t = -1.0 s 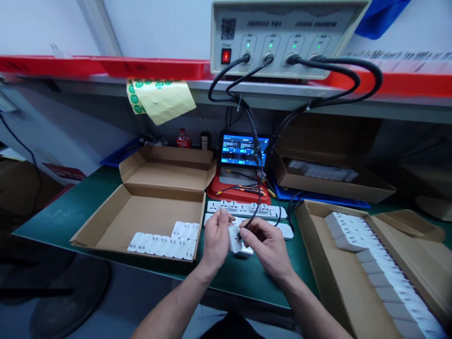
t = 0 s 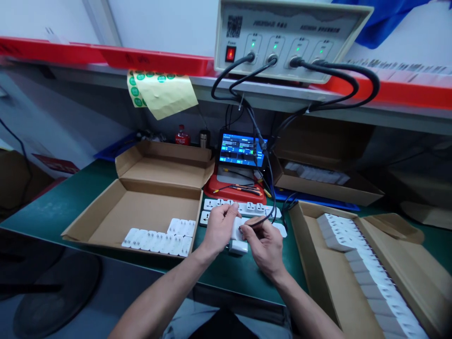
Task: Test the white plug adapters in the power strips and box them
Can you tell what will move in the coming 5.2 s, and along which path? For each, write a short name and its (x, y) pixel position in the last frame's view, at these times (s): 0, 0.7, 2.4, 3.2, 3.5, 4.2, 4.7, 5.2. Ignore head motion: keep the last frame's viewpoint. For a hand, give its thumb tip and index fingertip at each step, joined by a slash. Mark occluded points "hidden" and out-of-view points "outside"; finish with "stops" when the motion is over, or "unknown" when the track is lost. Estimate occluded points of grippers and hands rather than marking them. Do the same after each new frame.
white plug adapter: (238, 229) (242, 225) (265, 230) (265, 230) (265, 230) hidden hidden hidden
thin black test cable: (273, 194) (278, 192) (253, 200) (227, 201) (222, 193) (221, 188) (221, 189) (226, 190)
thin black test cable: (275, 203) (275, 203) (275, 203) (270, 199) (273, 198) (246, 192) stops
left hand: (241, 201)/(239, 221) (246, 196)/(246, 218) (269, 238)/(258, 242) (230, 242)/(225, 241) (221, 223)/(217, 228) (222, 213)/(216, 219) stops
right hand: (242, 228)/(244, 233) (248, 225)/(249, 230) (408, 167)/(400, 165) (267, 228)/(266, 228) (265, 225)/(264, 228) (232, 221)/(231, 223) stops

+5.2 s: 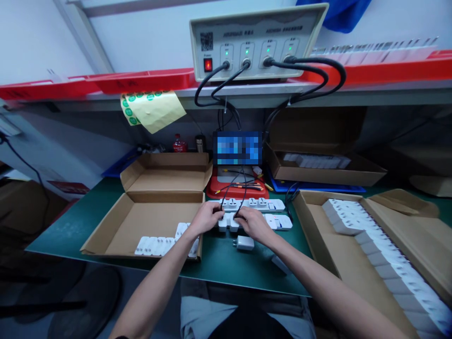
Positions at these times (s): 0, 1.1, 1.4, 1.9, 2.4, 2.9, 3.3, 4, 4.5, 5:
white plug adapter: hidden hidden (264, 224) (250, 238) (172, 231) hidden hidden hidden hidden hidden
white plug adapter: (245, 243) (245, 243) (245, 243) (245, 243) (245, 243) (246, 243) (254, 237) (251, 223) (255, 219) (255, 220)
white plug adapter: (280, 263) (280, 263) (280, 263) (280, 263) (279, 261) (280, 222) (281, 222) (268, 223) stops
left hand: (224, 214)/(223, 219) (223, 218)/(219, 223) (229, 219)/(227, 215) (245, 245)/(250, 230) (173, 224)/(175, 230) (234, 246)/(242, 240) (251, 236)/(254, 222) (253, 233)/(258, 217) stops
right hand: (235, 221)/(236, 223) (245, 222)/(242, 216) (265, 230)/(258, 223) (261, 241)/(253, 226) (279, 264)/(278, 262) (284, 222)/(277, 210) (283, 228)/(280, 224) (272, 231)/(263, 223) (271, 232)/(260, 218) (270, 231)/(261, 218)

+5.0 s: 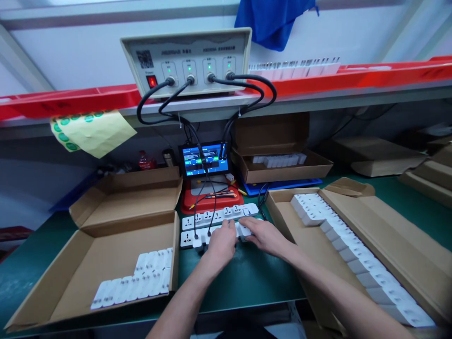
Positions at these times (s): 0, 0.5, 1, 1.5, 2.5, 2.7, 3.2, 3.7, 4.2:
thin black test cable: (196, 204) (196, 204) (197, 201) (198, 199) (219, 194) (220, 194) (222, 195) stops
thin black test cable: (215, 202) (215, 202) (214, 198) (237, 193) (240, 194) (240, 194) (239, 195) stops
left hand: (232, 241)/(233, 224) (221, 240)/(220, 231) (196, 238)/(198, 240) (201, 232)/(202, 239) (233, 225)/(233, 231) (233, 225)/(233, 232) (234, 229)/(234, 233) (197, 250)/(201, 233) (210, 254)/(207, 227)
right hand: (248, 239)/(237, 227) (245, 239)/(236, 224) (208, 236)/(209, 236) (239, 221)/(241, 224) (246, 228)/(248, 232) (246, 229)/(249, 232) (247, 227)/(250, 230) (216, 248)/(206, 232) (218, 255)/(201, 244)

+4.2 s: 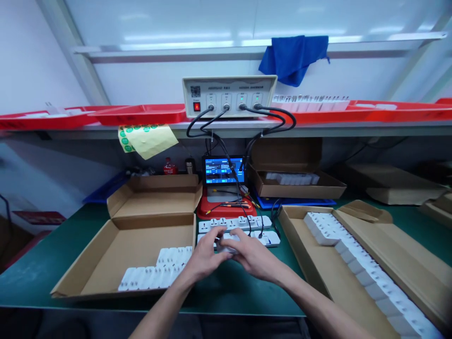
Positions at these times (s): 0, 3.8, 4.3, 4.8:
stack of white plug adapters: hidden (305, 283) (267, 285) (241, 286)
left hand: (227, 255)/(226, 230) (282, 310)/(288, 269) unknown
right hand: (234, 258)/(219, 245) (309, 312)/(300, 254) (311, 267)/(303, 237) (326, 250)/(302, 219)

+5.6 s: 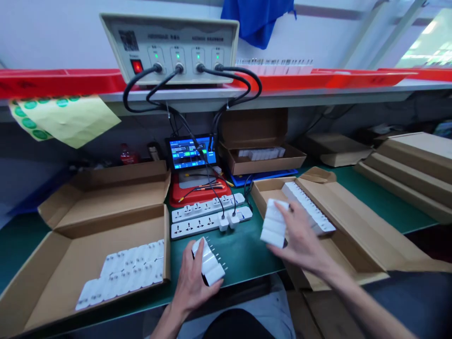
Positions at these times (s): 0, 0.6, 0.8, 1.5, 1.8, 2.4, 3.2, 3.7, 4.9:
stack of white plug adapters: (208, 262) (209, 260) (206, 259) (197, 247) (192, 241) (206, 264) (215, 270) (215, 269) (203, 259)
stack of white plug adapters: (275, 223) (245, 255) (249, 248) (298, 226) (338, 208) (213, 262) (237, 262) (240, 251) (245, 252)
right hand: (268, 241)/(272, 205) (243, 278)/(243, 237) (246, 271)/(251, 231) unknown

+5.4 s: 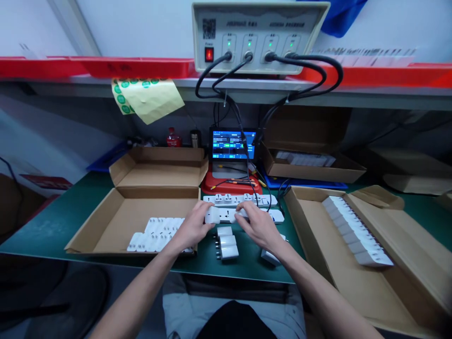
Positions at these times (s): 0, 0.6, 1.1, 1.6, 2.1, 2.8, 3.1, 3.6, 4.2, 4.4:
white plug adapter: (255, 218) (255, 218) (255, 218) (255, 218) hidden hidden hidden (251, 221) (248, 225) (221, 227)
white plug adapter: (267, 218) (267, 218) (267, 218) (267, 218) (267, 218) (263, 220) (262, 221) (261, 222) (255, 222) (230, 223)
white plug adapter: (242, 215) (230, 216) (231, 217) (231, 217) (231, 217) (231, 217) (231, 217) (231, 217) hidden hidden
thin black test cable: (251, 183) (251, 183) (251, 183) (250, 180) (249, 181) (218, 184) (220, 184) (223, 184) stops
thin black test cable: (267, 186) (267, 186) (267, 186) (266, 186) (269, 184) (240, 185) stops
left hand: (213, 225)/(216, 208) (218, 223)/(222, 210) (218, 222)/(224, 204) (254, 217)/(256, 215) (253, 213)/(255, 214) (218, 209)/(219, 216) (218, 210)/(218, 216) (218, 212)/(219, 216) (245, 242)/(255, 219) (217, 237)/(219, 216)
right hand: (236, 218)/(235, 215) (239, 222)/(229, 217) (244, 220)/(241, 215) (264, 216)/(264, 218) (264, 207)/(266, 211) (231, 213)/(232, 216) (231, 215)/(232, 217) (257, 225)/(244, 214) (254, 220)/(243, 209) (262, 230)/(252, 214)

